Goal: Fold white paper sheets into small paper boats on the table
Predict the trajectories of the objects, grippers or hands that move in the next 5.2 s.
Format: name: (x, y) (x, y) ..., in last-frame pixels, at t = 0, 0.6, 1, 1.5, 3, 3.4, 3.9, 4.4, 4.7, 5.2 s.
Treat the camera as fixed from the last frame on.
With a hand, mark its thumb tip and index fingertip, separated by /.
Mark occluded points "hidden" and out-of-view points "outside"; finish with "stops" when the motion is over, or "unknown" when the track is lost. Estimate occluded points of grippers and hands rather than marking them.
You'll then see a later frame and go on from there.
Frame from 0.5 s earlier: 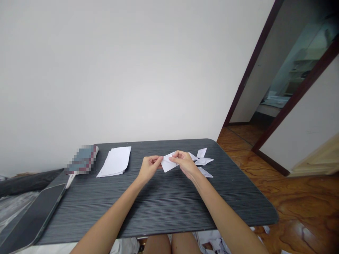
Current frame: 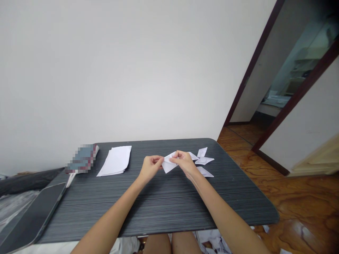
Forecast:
left hand: (166, 158)/(168, 160) (163, 162)/(168, 154) (165, 160)/(166, 151) (165, 161)/(167, 150) (165, 162)/(164, 172) (162, 155)/(164, 166) (164, 158)/(166, 165) (163, 161)/(168, 160) (163, 162)/(168, 157) (163, 161)/(165, 165)
right hand: (169, 159)/(175, 160) (169, 160)/(172, 156) (170, 159)/(172, 155) (169, 157)/(171, 153) (167, 163)/(170, 169) (169, 162)/(163, 160) (169, 165)/(164, 165) (170, 166)/(165, 167) (167, 163)/(164, 162) (167, 161)/(164, 165)

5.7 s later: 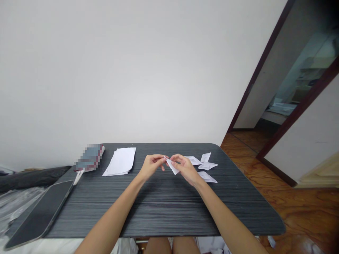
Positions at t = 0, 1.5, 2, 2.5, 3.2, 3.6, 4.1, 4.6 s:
white paper being folded into a boat: (173, 166) (172, 176) (169, 173) (169, 174) (169, 172) stops
left hand: (167, 159)/(169, 160) (171, 182)/(172, 174) unknown
right hand: (172, 163)/(171, 161) (173, 171)/(171, 172) (173, 176)/(169, 175) (174, 173)/(170, 174) (177, 170)/(175, 169) (177, 178)/(169, 171) (173, 180)/(166, 172) (178, 178)/(171, 175)

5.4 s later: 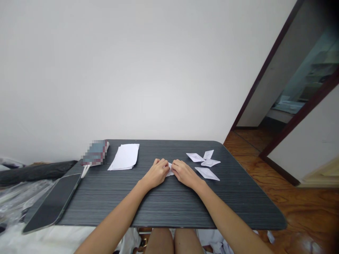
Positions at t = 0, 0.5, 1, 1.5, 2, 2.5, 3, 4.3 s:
left hand: (169, 170)/(169, 172) (164, 169)/(161, 171) (156, 169)/(161, 166) (165, 170)/(163, 166) (165, 168)/(163, 169) (164, 171)/(166, 172) (161, 166)/(163, 167) (159, 171)/(160, 173)
right hand: (172, 169)/(172, 172) (174, 168)/(173, 169) (182, 167)/(175, 165) (171, 170)/(171, 165) (172, 167)/(172, 167) (174, 169)/(172, 171) (175, 166)/(172, 165) (173, 170)/(175, 168)

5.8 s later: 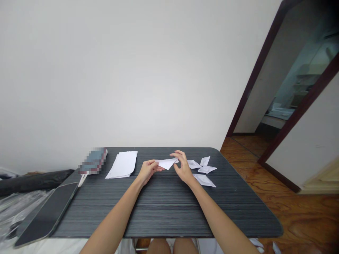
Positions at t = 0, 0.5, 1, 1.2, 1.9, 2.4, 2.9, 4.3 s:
right hand: (175, 162)/(172, 155) (178, 162)/(174, 157) (176, 165)/(172, 162) (176, 166)/(172, 164) (177, 165)/(172, 162) (177, 163)/(175, 163) (176, 160)/(175, 162) (173, 163)/(172, 166)

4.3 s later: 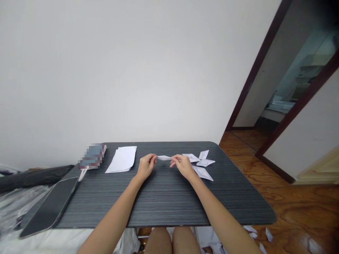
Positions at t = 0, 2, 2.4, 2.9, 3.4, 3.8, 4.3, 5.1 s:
left hand: (157, 157)/(158, 160) (179, 150)/(186, 143) (169, 159)/(169, 160) (169, 160)/(171, 158) (168, 156)/(171, 155) (166, 155)/(169, 151) (170, 158)/(167, 149) (170, 159)/(171, 157)
right hand: (172, 157)/(171, 160) (174, 158)/(173, 164) (173, 157)/(170, 158) (169, 158)/(167, 158) (172, 158)/(167, 156) (175, 155)/(170, 152) (172, 156)/(170, 149) (174, 157)/(174, 159)

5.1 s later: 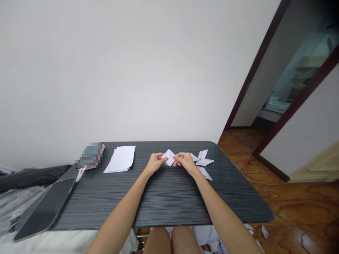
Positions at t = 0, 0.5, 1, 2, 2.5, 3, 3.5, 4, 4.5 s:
left hand: (169, 158)/(170, 157) (167, 156)/(167, 160) (169, 161)/(170, 152) (165, 154)/(166, 153) (164, 153)/(165, 153) (169, 157)/(170, 159) stops
right hand: (173, 156)/(174, 159) (171, 159)/(172, 163) (175, 154)/(173, 152) (174, 155)/(175, 156) (175, 155)/(175, 154) (172, 157)/(173, 158) (173, 156)/(174, 157) (172, 157)/(171, 158) (173, 156)/(173, 152)

